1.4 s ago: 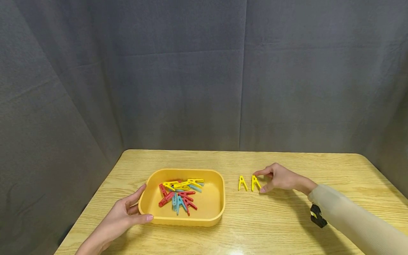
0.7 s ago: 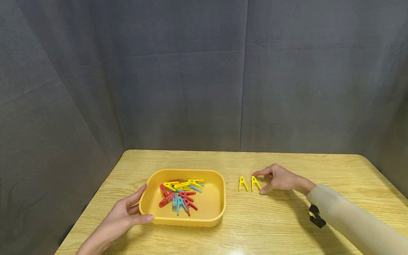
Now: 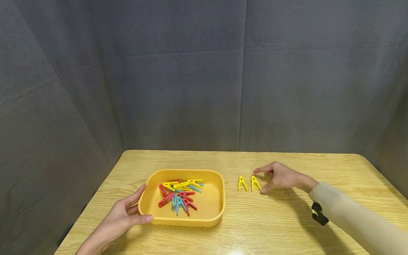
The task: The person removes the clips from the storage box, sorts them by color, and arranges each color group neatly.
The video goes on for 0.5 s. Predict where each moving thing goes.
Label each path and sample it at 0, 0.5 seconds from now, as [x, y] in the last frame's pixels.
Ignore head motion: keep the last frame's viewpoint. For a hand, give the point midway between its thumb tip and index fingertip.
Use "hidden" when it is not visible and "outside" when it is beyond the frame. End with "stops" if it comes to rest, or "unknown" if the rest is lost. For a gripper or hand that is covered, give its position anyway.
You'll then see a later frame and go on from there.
right hand: [254, 178] [238, 173]

